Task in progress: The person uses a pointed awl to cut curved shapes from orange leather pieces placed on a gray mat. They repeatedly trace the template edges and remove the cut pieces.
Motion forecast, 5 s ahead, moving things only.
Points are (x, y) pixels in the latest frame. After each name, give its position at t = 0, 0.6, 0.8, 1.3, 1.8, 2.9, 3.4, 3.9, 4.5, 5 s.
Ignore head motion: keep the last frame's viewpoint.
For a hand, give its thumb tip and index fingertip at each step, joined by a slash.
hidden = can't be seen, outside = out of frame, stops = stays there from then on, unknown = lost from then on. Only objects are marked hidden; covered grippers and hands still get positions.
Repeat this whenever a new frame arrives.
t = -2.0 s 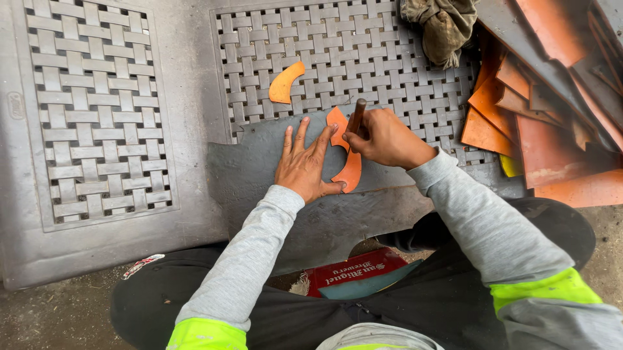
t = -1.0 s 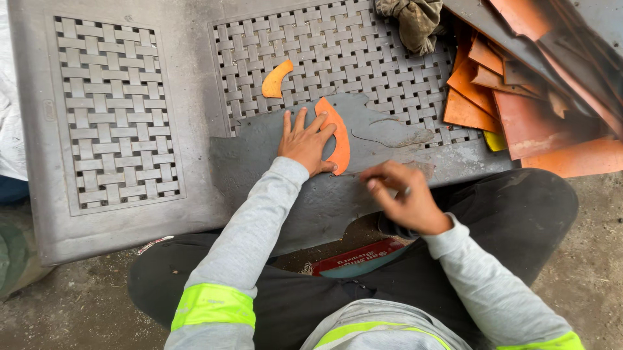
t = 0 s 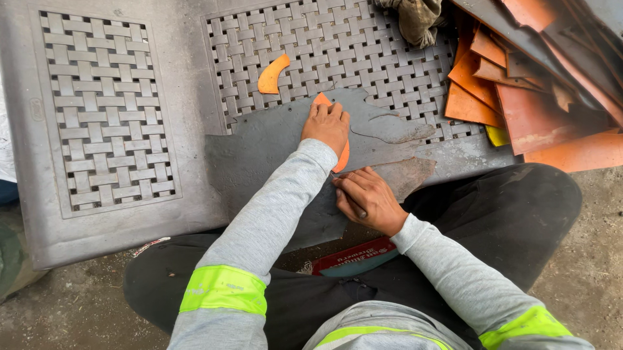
wooden-handled awl: (350, 199) (413, 189) (424, 173) (409, 174) (406, 163) (381, 154) (361, 167) (418, 134) (310, 224) (329, 181)
notched curved orange template: (342, 138) (341, 141) (346, 144) (308, 143) (214, 150) (196, 122) (198, 126) (196, 128) (168, 139) (167, 141)
gray leather sheet: (307, 167) (307, 167) (307, 167) (307, 167) (307, 167) (307, 166) (307, 167) (311, 167) (316, 164) (318, 138)
left hand: (334, 135)/(337, 117) (325, 155)/(337, 121) (333, 165)/(333, 137) (305, 168)/(295, 152) (210, 162)/(206, 156) (200, 153)/(195, 145) (199, 149)/(194, 144) (196, 151)/(190, 144) (175, 153)/(167, 147) (178, 153)/(170, 147)
right hand: (340, 194)/(335, 183) (391, 177)/(383, 170) (407, 162)/(399, 158) (395, 165)/(391, 160) (396, 150)/(396, 142) (371, 160)/(369, 146) (354, 174)/(348, 162) (391, 144)/(408, 127) (312, 262)/(306, 233) (342, 208)/(329, 195)

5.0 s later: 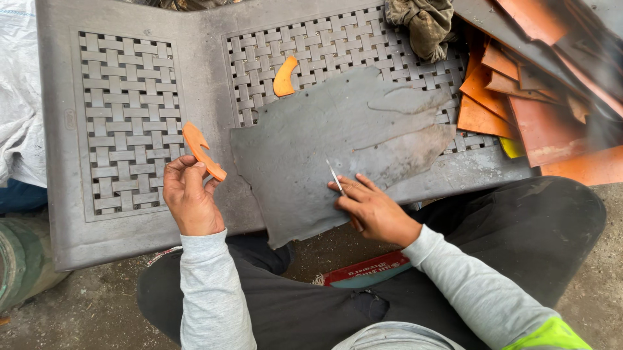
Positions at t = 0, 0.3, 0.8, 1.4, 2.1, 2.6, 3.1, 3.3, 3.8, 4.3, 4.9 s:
wooden-handled awl: (343, 192) (349, 188) (359, 189) (409, 172) (387, 168) (389, 167) (387, 166) (385, 166) (381, 171) (374, 169) (406, 163)
notched curved orange template: (200, 154) (209, 153) (219, 169) (324, 190) (324, 190) (324, 190) (324, 190) (324, 190) (324, 190) (345, 178) (383, 163)
gray leather sheet: (331, 151) (331, 146) (333, 147) (339, 142) (313, 148) (312, 146) (310, 145) (310, 145) (312, 145) (323, 139) (329, 135)
left hand: (198, 165)/(190, 160) (213, 167)/(204, 160) (223, 180)/(221, 171) (282, 213)/(272, 208) (338, 261)/(335, 259) (255, 211)/(227, 197) (260, 216)/(235, 198) (262, 217)/(237, 198) (261, 217)/(241, 200) (276, 223)/(268, 210) (297, 233)/(279, 213)
right hand: (356, 220)/(343, 207) (357, 210)/(346, 201) (347, 211)/(349, 196) (392, 177)/(400, 165) (371, 176)/(376, 161) (374, 174)/(379, 162) (373, 173)/(376, 160) (372, 175)/(375, 160) (369, 179)/(370, 165) (360, 184)/(365, 168) (387, 167)/(400, 155)

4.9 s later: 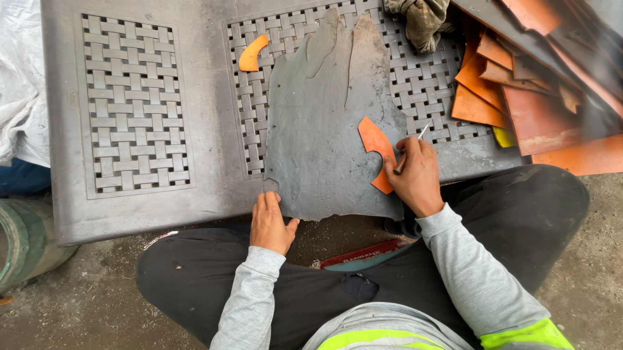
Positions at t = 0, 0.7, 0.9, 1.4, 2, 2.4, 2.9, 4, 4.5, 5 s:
wooden-handled awl: (407, 156) (393, 163) (383, 172) (381, 183) (381, 183) (382, 184) (405, 170) (381, 179) stops
notched curved orange template: (383, 150) (384, 150) (374, 158) (365, 160) (365, 158) (365, 157) (371, 152) (361, 158) (360, 157) (360, 153)
gray leather sheet: (331, 124) (321, 123) (312, 117) stops
left hand: (295, 221)/(278, 200) (294, 209)/(276, 193) (309, 173)/(304, 153) (325, 164)/(341, 143) (324, 165)/(342, 146) (325, 165)/(342, 146) (305, 140)/(311, 117) (317, 158)/(335, 142) (311, 151)/(327, 136) (315, 153)/(334, 139)
right hand: (387, 159)/(401, 147) (386, 172)/(381, 157) (380, 184)/(375, 167) (368, 204)/(367, 178) (371, 201)/(367, 178) (371, 202)/(368, 179) (391, 165)/(392, 157) (368, 205)/(367, 179) stops

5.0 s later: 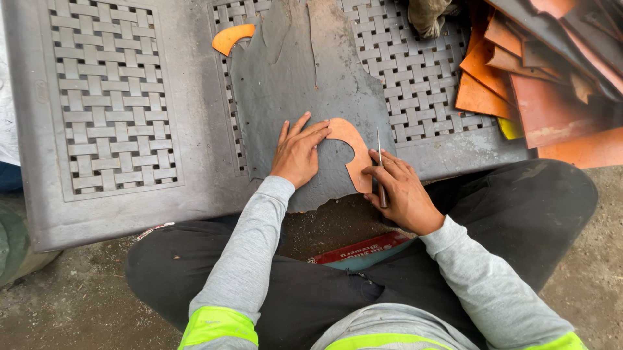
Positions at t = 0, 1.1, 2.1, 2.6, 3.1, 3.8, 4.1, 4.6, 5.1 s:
wooden-handled awl: (381, 171) (379, 174) (380, 173) (380, 172) (380, 173) (378, 175) (379, 171) (389, 105) (369, 83)
left hand: (310, 147)/(330, 132) (311, 150)/(331, 128) (299, 124)/(313, 108) (312, 142)/(331, 130) (311, 141)/(331, 130) (345, 172)/(334, 133) (355, 186)/(349, 137) (354, 188)/(344, 134) (355, 185)/(346, 132)
right hand: (367, 198)/(365, 172) (368, 196)/(364, 177) (370, 195)/(364, 174) (369, 192)/(364, 173) (370, 193)/(365, 174) (370, 193)/(367, 177) (372, 195)/(366, 175) (374, 98)/(376, 101) (354, 77)/(359, 88)

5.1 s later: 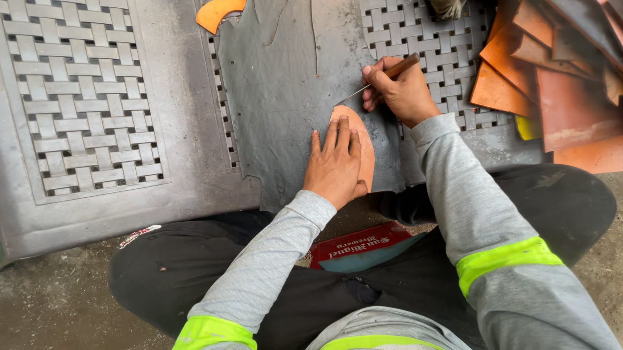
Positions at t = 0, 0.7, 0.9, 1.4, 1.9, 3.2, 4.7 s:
wooden-handled awl: (382, 77) (390, 88) (405, 106) (416, 180) (414, 238) (362, 224) (429, 234)
left hand: (360, 187)/(353, 130) (361, 190)/(353, 130) (362, 190)/(354, 132) (362, 192)/(355, 133) (365, 190)/(355, 133) (361, 142)/(362, 130) (363, 147)/(360, 126)
right hand: (366, 68)/(370, 81) (373, 78)/(380, 91) (387, 95)/(392, 108) (402, 162)/(407, 176) (394, 220)/(395, 237) (354, 217)/(357, 201) (419, 230)/(415, 221)

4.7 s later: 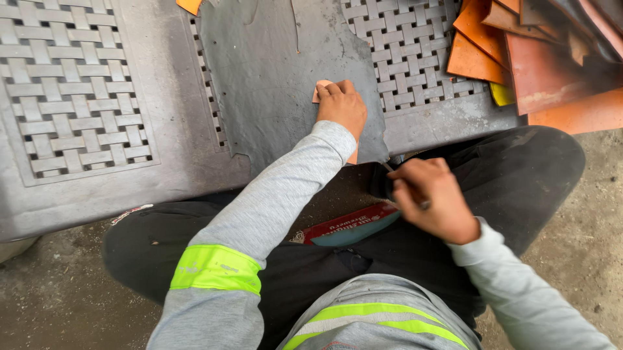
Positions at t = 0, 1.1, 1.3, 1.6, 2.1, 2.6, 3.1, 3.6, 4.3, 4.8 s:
wooden-handled awl: (409, 189) (301, 43) (302, 43) (300, 42) (333, 15) (363, 77) (364, 93) (357, 87) (322, 76) (319, 91)
notched curved orange template: (349, 120) (331, 106) (331, 107) (331, 110) (331, 104) (341, 118) (344, 117) (345, 119) stops
left hand: (345, 118)/(341, 98) (334, 146)/(336, 94) (338, 145)/(336, 94) (353, 130)/(336, 97) (348, 117)/(335, 104) (336, 153)/(314, 89) (338, 153)/(310, 93) (340, 154)/(313, 90) (339, 154)/(307, 91) (338, 151)/(303, 89)
right hand: (399, 187)/(395, 178) (288, 50)/(301, 56) (289, 52)/(301, 57) (289, 54)/(301, 55) outside/(336, 10) (352, 81)/(353, 86) (353, 95)/(354, 100) (344, 93)/(348, 100) (322, 90)/(328, 83) (316, 102)/(316, 94)

